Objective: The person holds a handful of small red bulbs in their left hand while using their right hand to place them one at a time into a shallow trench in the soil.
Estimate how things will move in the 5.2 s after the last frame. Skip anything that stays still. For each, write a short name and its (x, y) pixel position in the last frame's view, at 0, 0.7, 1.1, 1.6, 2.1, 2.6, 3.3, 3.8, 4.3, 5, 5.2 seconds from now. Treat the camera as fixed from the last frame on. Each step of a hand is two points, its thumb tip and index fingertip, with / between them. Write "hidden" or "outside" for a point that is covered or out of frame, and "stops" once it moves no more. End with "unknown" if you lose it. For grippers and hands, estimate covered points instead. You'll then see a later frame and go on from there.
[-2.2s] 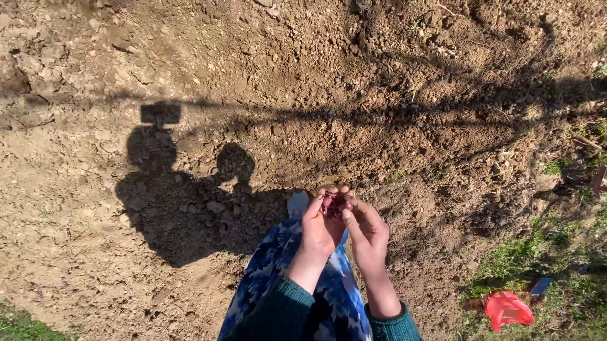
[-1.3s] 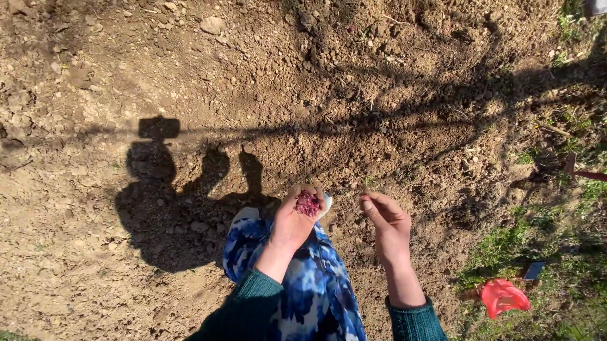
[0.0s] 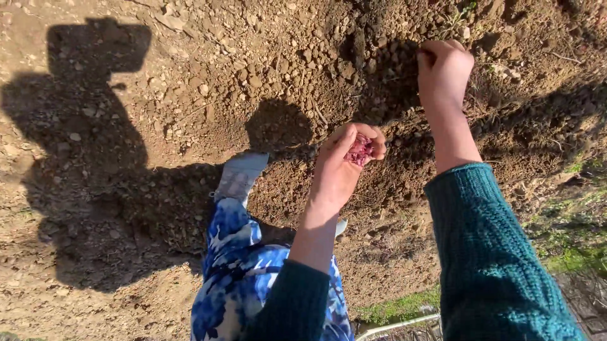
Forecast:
handful of small red bulbs: (358, 151) (341, 139) (337, 137) (332, 135) (328, 136) (330, 134) (321, 125) (319, 120) (318, 110) (310, 114) (312, 122)
left hand: (353, 134)/(370, 138) (332, 123)/(353, 124) (326, 123)/(344, 116) (319, 121)/(334, 112) (318, 121)/(332, 117) (324, 115)/(333, 108) (310, 110)/(320, 106) (310, 105)/(322, 97) (308, 96)/(323, 85) (292, 103)/(304, 91) (300, 104)/(312, 89)
right hand: (424, 55)/(422, 45) (418, 59)/(419, 57) (418, 59)/(419, 51) (335, 126)/(337, 115) (333, 135)/(342, 123) (351, 128)/(354, 121) (347, 105)/(345, 93) (384, 20)/(386, 20) (382, 25)/(384, 27) (334, 93)/(332, 86) (323, 111)/(319, 99)

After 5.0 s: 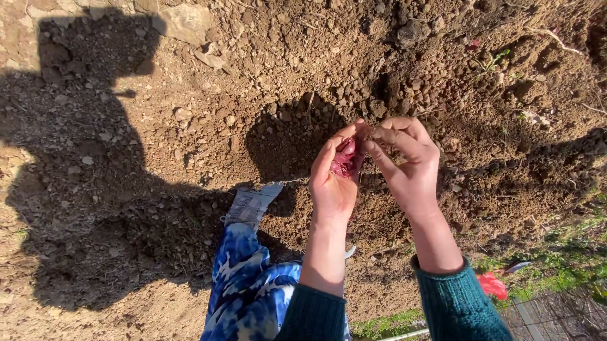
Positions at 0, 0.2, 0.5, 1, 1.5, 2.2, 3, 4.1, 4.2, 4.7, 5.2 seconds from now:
handful of small red bulbs: (345, 158) (347, 166) (352, 166) (353, 162) (356, 159) (346, 165) (343, 166) (331, 146) (334, 146) (330, 155) (339, 153)
left hand: (327, 145)/(341, 135) (335, 147)/(349, 133) (340, 148)/(355, 135) (341, 149)/(356, 139) (344, 143)/(359, 132) (330, 145)/(357, 130) (327, 145)/(353, 129) (310, 135)/(334, 119) (314, 136)/(337, 119) (303, 148)/(322, 126) (316, 153)/(344, 131)
right hand: (372, 138)/(370, 131) (360, 156)/(357, 145) (362, 166)/(368, 155) (419, 107)/(418, 103) (399, 98)/(399, 93) (357, 157)/(360, 148) (339, 161)/(350, 155) (370, 81)/(363, 79) (367, 81)/(363, 79) (356, 116)/(352, 105) (335, 173)/(326, 164)

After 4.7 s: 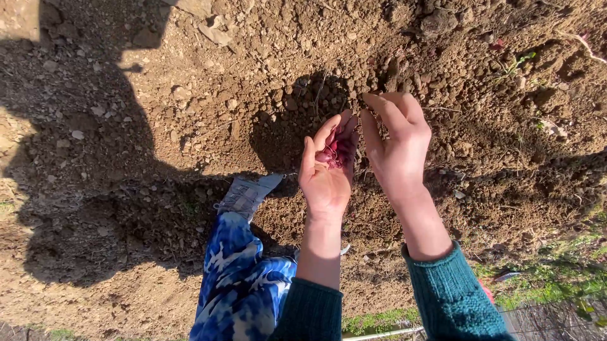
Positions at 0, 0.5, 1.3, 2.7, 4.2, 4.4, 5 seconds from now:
handful of small red bulbs: (335, 151) (345, 149) (323, 151) (313, 152) (293, 142) (290, 142) (289, 151)
left hand: (307, 141)/(329, 119) (321, 147)/(353, 126) (292, 141)/(323, 122) (290, 140)/(315, 118) (270, 137)/(289, 115) (266, 136)/(284, 112) (270, 139)/(288, 116)
right hand: (368, 110)/(365, 98) (339, 171)/(330, 160) (365, 112)/(366, 109) (319, 150)/(319, 138) (321, 79)/(322, 80) (319, 74)/(319, 78) (294, 143)/(301, 131)

